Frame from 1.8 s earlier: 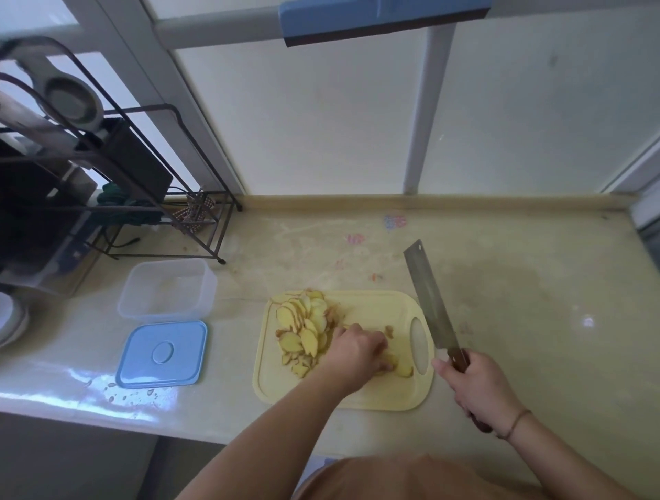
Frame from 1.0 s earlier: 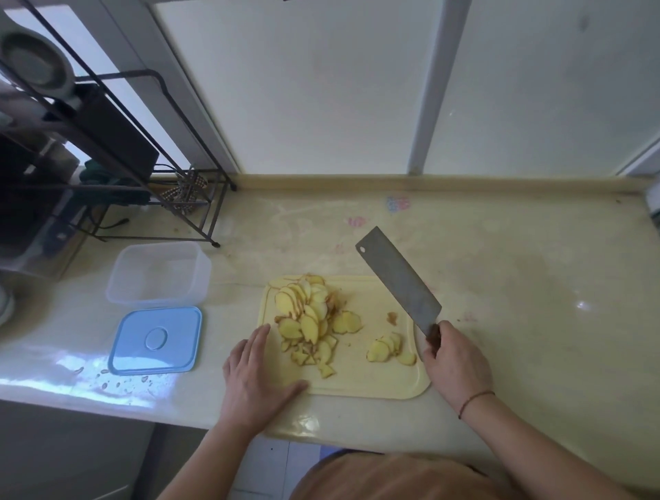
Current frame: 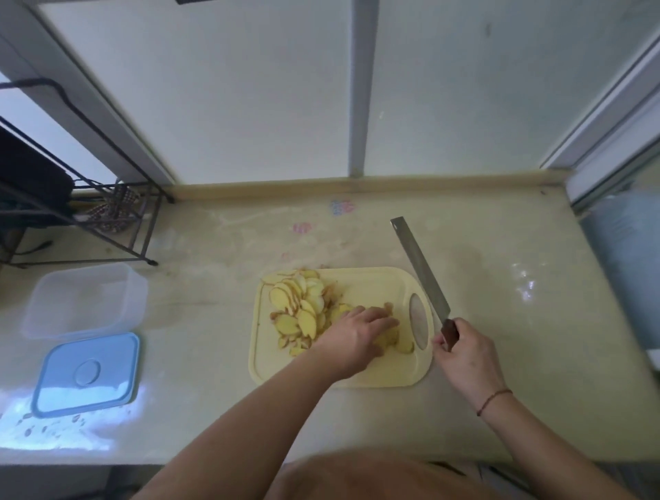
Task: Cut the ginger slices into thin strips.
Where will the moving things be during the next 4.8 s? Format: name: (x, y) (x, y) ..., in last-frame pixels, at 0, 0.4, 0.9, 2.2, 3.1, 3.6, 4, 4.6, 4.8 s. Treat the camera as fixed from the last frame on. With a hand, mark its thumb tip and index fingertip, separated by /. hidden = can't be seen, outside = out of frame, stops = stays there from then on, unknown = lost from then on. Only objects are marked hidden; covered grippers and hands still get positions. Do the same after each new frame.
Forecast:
steel cleaver with wooden handle: (429, 286) (410, 291) (385, 295) (399, 283) (392, 280) (382, 273) (386, 272) (409, 258) (402, 259)
left hand: (379, 346)/(393, 315) (376, 335)/(382, 313) (376, 337)/(379, 312) (382, 335)/(376, 310) (377, 337)/(384, 310) (372, 338)/(381, 309) (372, 344)/(385, 303) (380, 341)/(381, 308) (368, 331)/(369, 306)
right hand: (436, 340)/(444, 344) (415, 349)/(422, 348) (399, 345)/(409, 336) (404, 342)/(408, 335) (399, 340)/(402, 328) (388, 326)/(399, 326) (388, 330)/(400, 329) (399, 319)/(418, 319) (394, 328)/(415, 326)

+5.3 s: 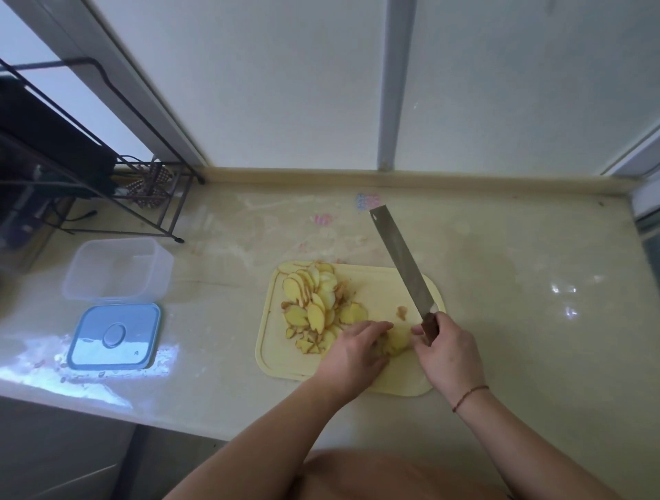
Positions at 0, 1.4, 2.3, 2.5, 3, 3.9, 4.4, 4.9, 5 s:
steel cleaver with wooden handle: (411, 276) (454, 300) (459, 332) (452, 353) (437, 365) (411, 348) (408, 350) stops
left hand: (385, 355)/(388, 322) (392, 309)/(396, 295) (405, 271)/(413, 266) (375, 312)/(385, 308) (336, 313)/(348, 306) (387, 353)/(378, 336) (388, 347)/(387, 339) stops
right hand: (413, 331)/(417, 328) (447, 345)/(454, 368) (459, 370)/(473, 402) (473, 376)/(473, 417) (454, 383)/(461, 425) (425, 374)/(429, 412) (426, 378)/(431, 414) (424, 375)/(437, 412) (426, 381)/(440, 420)

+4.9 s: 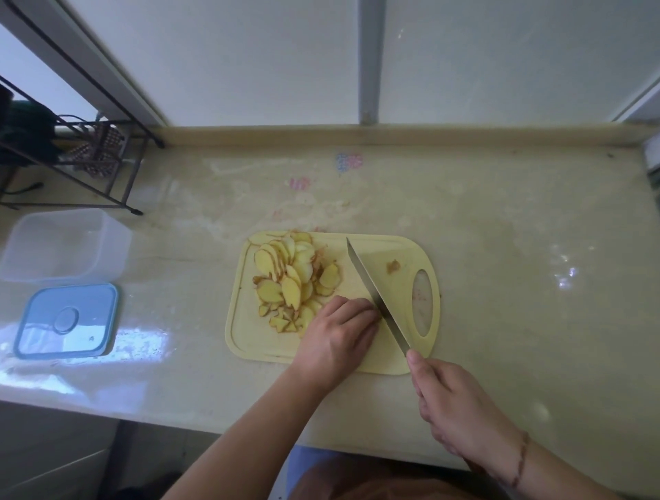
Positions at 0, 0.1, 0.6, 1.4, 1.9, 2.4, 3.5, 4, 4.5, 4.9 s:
steel cleaver with wooden handle: (391, 323) (393, 326) (392, 335) (396, 332) (390, 323) (392, 335) (397, 344) (382, 321) (384, 330) (394, 346)
right hand: (411, 352)/(426, 392) (413, 358)/(430, 401) (413, 367)/(433, 410) (415, 359)/(437, 409) (411, 352)/(427, 396) (430, 377)/(431, 405) (418, 371)/(435, 418) (406, 347)/(421, 396) (402, 357)/(420, 406) (414, 376)/(435, 423)

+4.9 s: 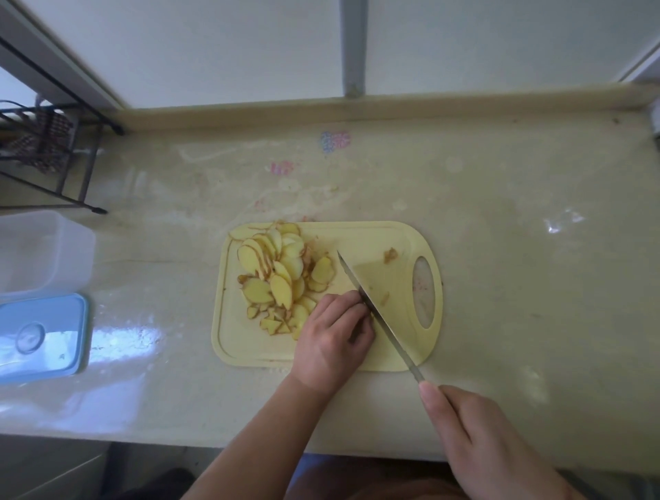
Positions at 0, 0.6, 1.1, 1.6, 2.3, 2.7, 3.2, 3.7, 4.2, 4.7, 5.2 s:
steel cleaver with wooden handle: (398, 345) (399, 349) (395, 347) (385, 330) (388, 337) (395, 349) (397, 352) (400, 358) (390, 344) (382, 334) (394, 354)
left hand: (363, 308)/(365, 306) (363, 307)/(365, 306) (360, 309)/(361, 308) (360, 309)/(363, 308) (357, 310)/(359, 309) (356, 312)/(360, 310) (358, 314)/(356, 319) (357, 316)/(355, 314) stops
right hand: (423, 379)/(447, 425) (428, 380)/(447, 427) (429, 381)/(441, 426) (411, 365)/(433, 411) (415, 368)/(435, 416) (420, 379)/(444, 427) (433, 393)/(452, 432) (444, 404)/(454, 431) (417, 376)/(443, 425) (407, 371)/(430, 417) (422, 384)/(445, 435)

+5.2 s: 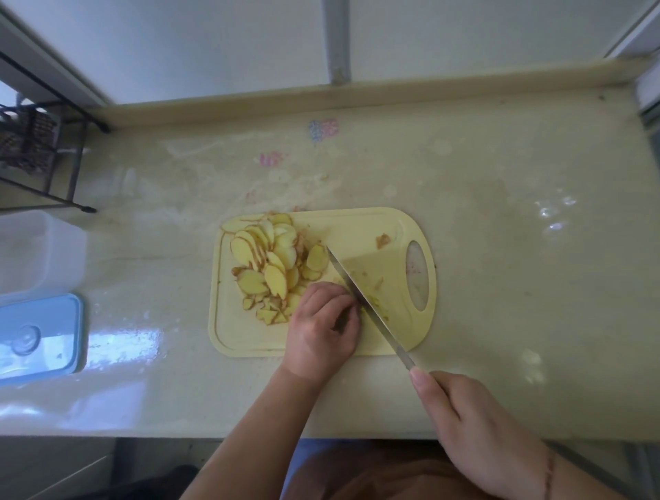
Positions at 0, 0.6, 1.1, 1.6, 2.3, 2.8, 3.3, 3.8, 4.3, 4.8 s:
small stack of ginger slices: (373, 303) (370, 304) (370, 305) (372, 304) (372, 304) (369, 302) (366, 298) (360, 300) (366, 298) (369, 299)
left hand: (350, 302)/(351, 299) (349, 302)/(350, 300) (348, 303)/(351, 301) (348, 303)/(350, 301) (349, 305)/(349, 301) (347, 306)/(348, 304) (345, 306)/(345, 300) (335, 305)/(342, 304) (346, 306)/(348, 308) (345, 308)/(345, 311)
right hand: (417, 362)/(442, 412) (430, 380)/(447, 417) (424, 382)/(443, 421) (404, 358)/(427, 406) (404, 355)/(430, 406) (417, 378)/(433, 413) (423, 388)/(441, 422) (410, 355)/(432, 400) (423, 385)/(442, 422) (421, 375)/(452, 416)

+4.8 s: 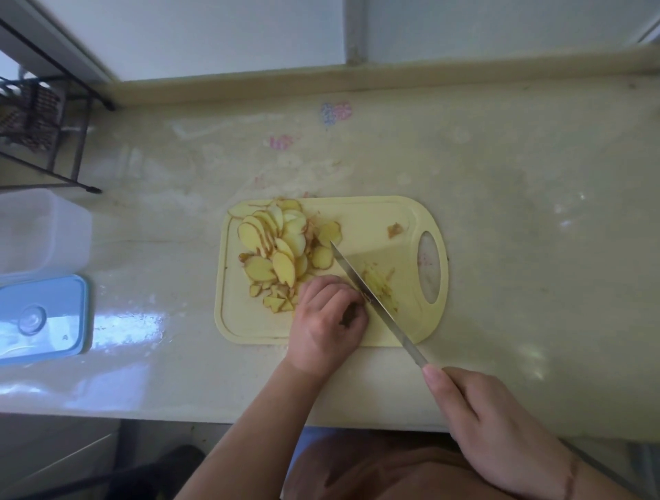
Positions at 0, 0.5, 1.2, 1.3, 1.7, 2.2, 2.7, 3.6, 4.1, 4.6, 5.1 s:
steel cleaver with wooden handle: (400, 334) (389, 316) (426, 320) (426, 307) (435, 244) (441, 291) (440, 280) (459, 301) (418, 286) (437, 289) (425, 290)
small stack of ginger slices: (378, 290) (380, 287) (375, 280) (375, 273) (379, 256) (385, 236) stops
round ginger slice: (329, 233) (329, 233) (329, 233) (329, 233) (329, 233) (329, 233) (329, 233) (329, 233) (328, 257) (327, 273) (346, 301)
left hand: (354, 298)/(354, 301) (330, 302)/(349, 301) (311, 294)/(325, 283) (312, 294)/(327, 283) (314, 293)/(330, 288) (389, 286)/(377, 285) (392, 253)/(387, 242) (279, 223)/(295, 208) (327, 237)/(336, 211) (348, 265)/(351, 256) (327, 285)/(327, 283)
right hand: (435, 369)/(462, 411) (417, 346)/(444, 390) (468, 326)/(507, 355) (467, 306)/(510, 339) (472, 247)/(512, 280) (480, 339)/(495, 316) (478, 324)/(469, 288) (509, 329)/(533, 347) (440, 318)/(452, 359) (456, 323)/(465, 373) (444, 322)/(456, 370)

